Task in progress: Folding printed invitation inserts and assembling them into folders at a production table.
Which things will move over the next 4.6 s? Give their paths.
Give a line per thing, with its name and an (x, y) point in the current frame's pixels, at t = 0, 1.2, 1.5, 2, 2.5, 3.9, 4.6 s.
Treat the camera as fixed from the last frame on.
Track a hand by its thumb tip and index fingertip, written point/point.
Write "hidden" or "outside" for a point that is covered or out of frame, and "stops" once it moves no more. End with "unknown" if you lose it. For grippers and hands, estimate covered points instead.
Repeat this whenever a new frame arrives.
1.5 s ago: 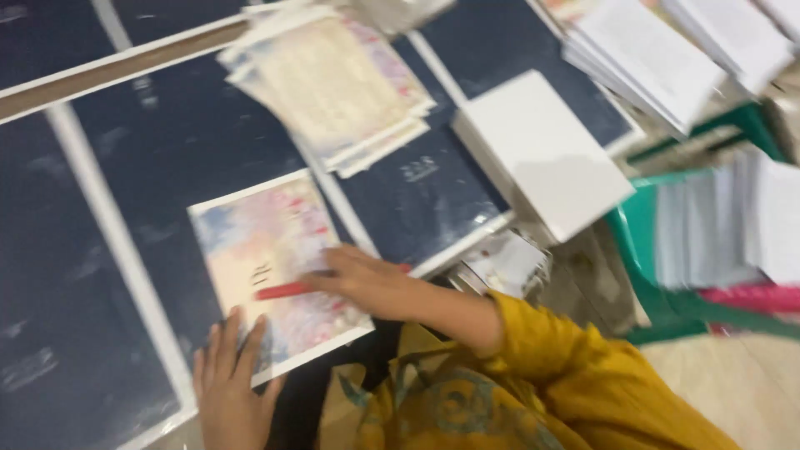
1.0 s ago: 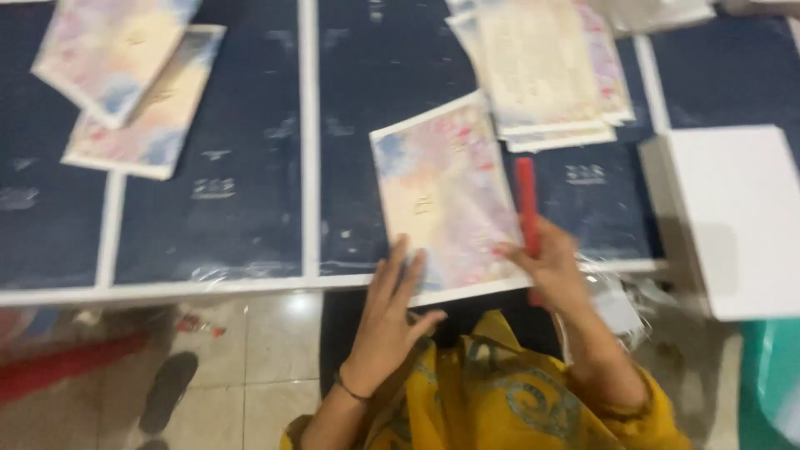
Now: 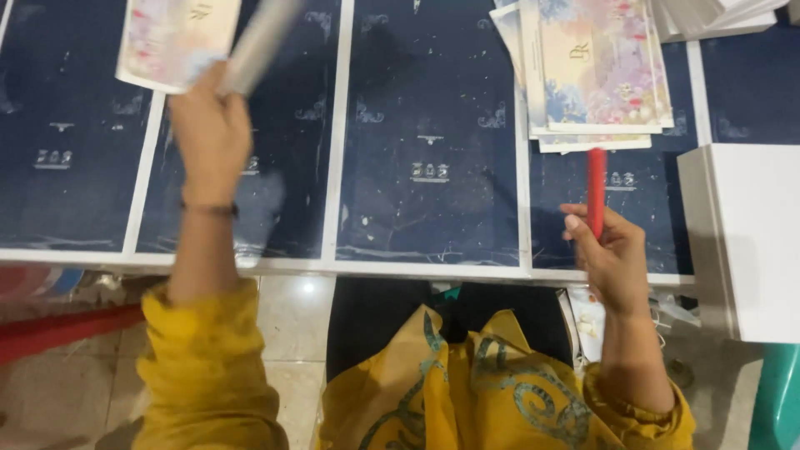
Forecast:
red folding stick: (596, 200) (532, 277) (512, 250) (520, 211) outside (603, 207) (550, 198)
floral invitation folder: (260, 44) (470, 229) (459, 225) (414, 196) (377, 193) (381, 200) (373, 197)
white insert sheet: (760, 240) (760, 240) (760, 240) (760, 240) (755, 232) (502, 196) (469, 191)
left hand: (229, 95)/(235, 67) (490, 297)/(482, 292) (482, 290)/(478, 284) (287, 256)/(277, 251) (246, 250)/(246, 239) (419, 266)/(417, 235) (405, 263)/(405, 240)
right hand: (571, 219)/(564, 207) (492, 286)/(500, 270) (499, 291)/(501, 274) (530, 250)/(538, 230) outside (547, 222)/(563, 219) (511, 217)/(527, 209)

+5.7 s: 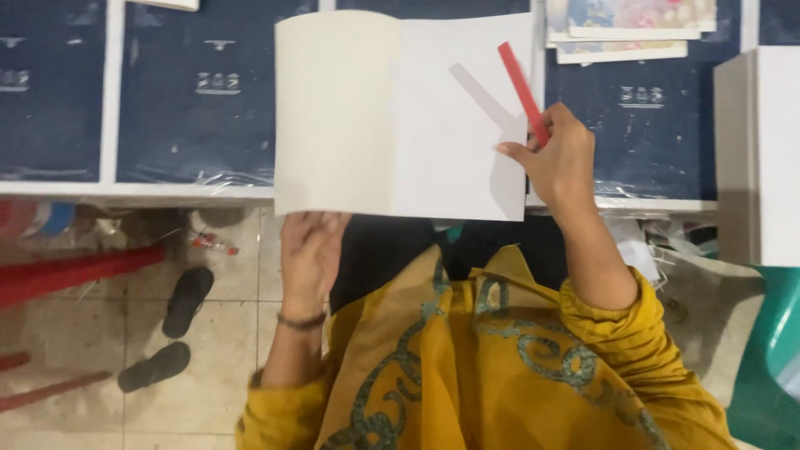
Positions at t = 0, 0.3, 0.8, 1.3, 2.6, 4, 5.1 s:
red folding stick: (525, 98) (532, 96) (489, 152) (538, 127) (461, 21) outside (558, 110)
floral invitation folder: (395, 115) (437, 118) (449, 116) (444, 118) (466, 131) outside outside
floral invitation folder: (162, 4) (162, 4) (162, 4) (162, 4) (162, 4) (162, 4) outside
white insert sheet: (462, 119) (482, 129) hidden hidden hidden hidden hidden
left hand: (338, 215)/(319, 175) (428, 151)/(418, 119) (469, 173)/(454, 125) (469, 240)/(486, 163) (473, 251)/(484, 212) (319, 98)/(306, 59) outside
right hand: (506, 149)/(536, 135) (518, 134)/(525, 140) (481, 196)/(499, 149) (516, 156)/(517, 141) (458, 54)/(463, 39) outside (548, 128)/(562, 120)

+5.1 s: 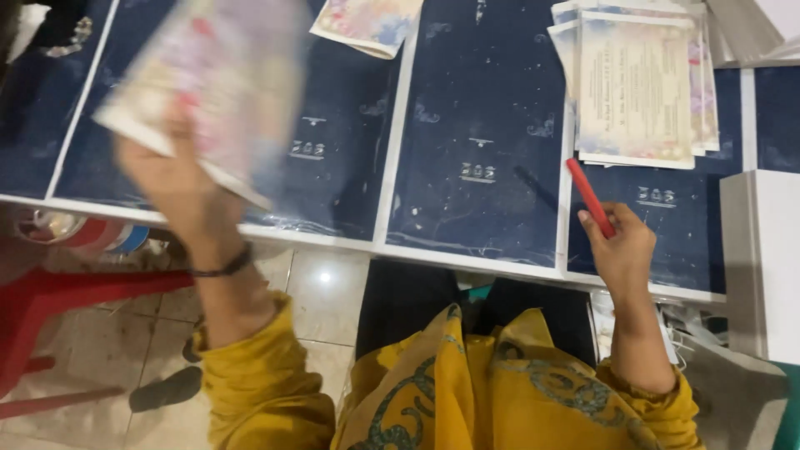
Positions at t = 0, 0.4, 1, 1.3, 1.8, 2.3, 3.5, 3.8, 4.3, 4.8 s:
red folding stick: (591, 200) (639, 213) (586, 243) (569, 252) (566, 247) (558, 211) outside outside outside (603, 211)
floral invitation folder: (212, 94) (423, 136) (507, 197) (500, 196) (501, 200) (454, 190) (447, 202) (449, 198) (454, 192) (425, 184)
white insert sheet: (780, 265) (780, 265) (780, 265) (780, 265) (780, 265) (780, 265) (799, 264) outside (726, 208) (518, 191)
left hand: (181, 96)/(170, 81) (347, 165)/(327, 146) (526, 212)/(516, 203) (545, 267)/(518, 257) (524, 264)/(520, 256) (335, 224)/(328, 220) (349, 227)/(347, 221) (355, 226)/(350, 221) (425, 230)/(428, 222) (445, 253)/(447, 234)
right hand: (582, 214)/(594, 208) (580, 237)/(604, 221) (554, 241)/(548, 244) (537, 249)/(537, 249) (532, 263)/(536, 254) (551, 252)/(566, 220) outside outside (746, 254)/(788, 268) (561, 227)/(572, 208)

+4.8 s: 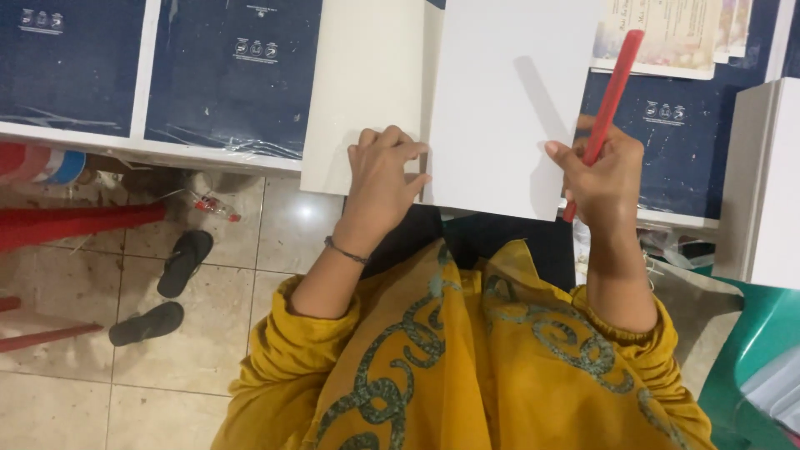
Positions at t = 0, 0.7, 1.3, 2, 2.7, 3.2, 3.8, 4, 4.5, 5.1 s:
red folding stick: (604, 125) (570, 102) (553, 105) (533, 152) (449, 171) (423, 140) (578, 132) (646, 73) (668, 68) (591, 125)
floral invitation folder: (400, 94) (415, 98) (426, 105) (496, 106) (493, 105) (487, 114) (489, 133) (532, 101) (671, 3) (671, 3)
left hand: (422, 177)/(425, 155) (418, 182)/(425, 161) (354, 207)/(352, 180) (521, 180)/(511, 130) (527, 250)/(530, 221) (509, 256)/(529, 227) (454, 211)/(451, 176) (452, 226)/(447, 169) outside outside
right hand: (554, 145)/(568, 123) (531, 153)/(560, 144) (527, 152)/(553, 146) (522, 199)/(539, 154) (489, 184)/(473, 162) (486, 113)/(495, 101) (532, 150)/(556, 126) (589, 124)/(615, 98) (650, 100)/(662, 96) (598, 145)/(612, 131)

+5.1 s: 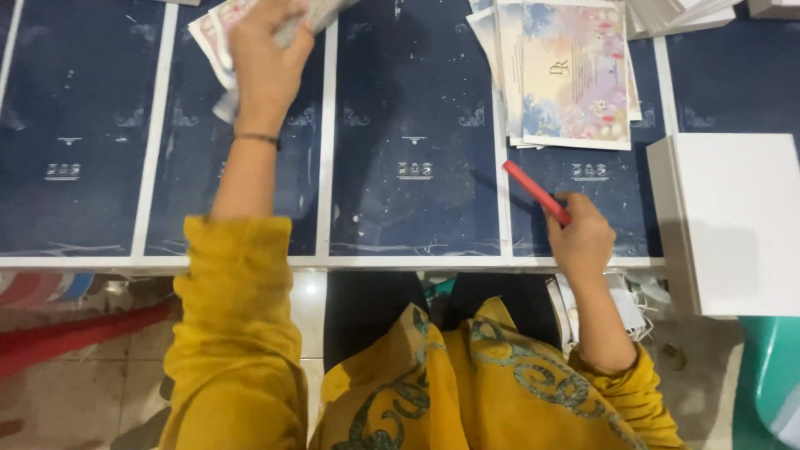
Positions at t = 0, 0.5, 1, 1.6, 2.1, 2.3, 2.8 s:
red folding stick: (540, 195) (528, 221) (516, 246) (522, 249) (521, 238) (521, 233) (504, 219)
floral invitation folder: (294, 31) (445, 191) (443, 212) (446, 217) (448, 231) (453, 226) (405, 211)
left hand: (305, 25)/(307, 8) (391, 179)/(378, 153) (495, 282)/(464, 272) (481, 290)/(473, 276) (473, 281)/(467, 276) (457, 274)/(453, 268) (281, 270)/(271, 264)
right hand: (551, 211)/(559, 198) (496, 237)/(495, 236) (487, 254)/(480, 258) (487, 269)/(486, 262) (486, 284)/(498, 236) (515, 279)/(529, 243) (514, 254)/(522, 233)

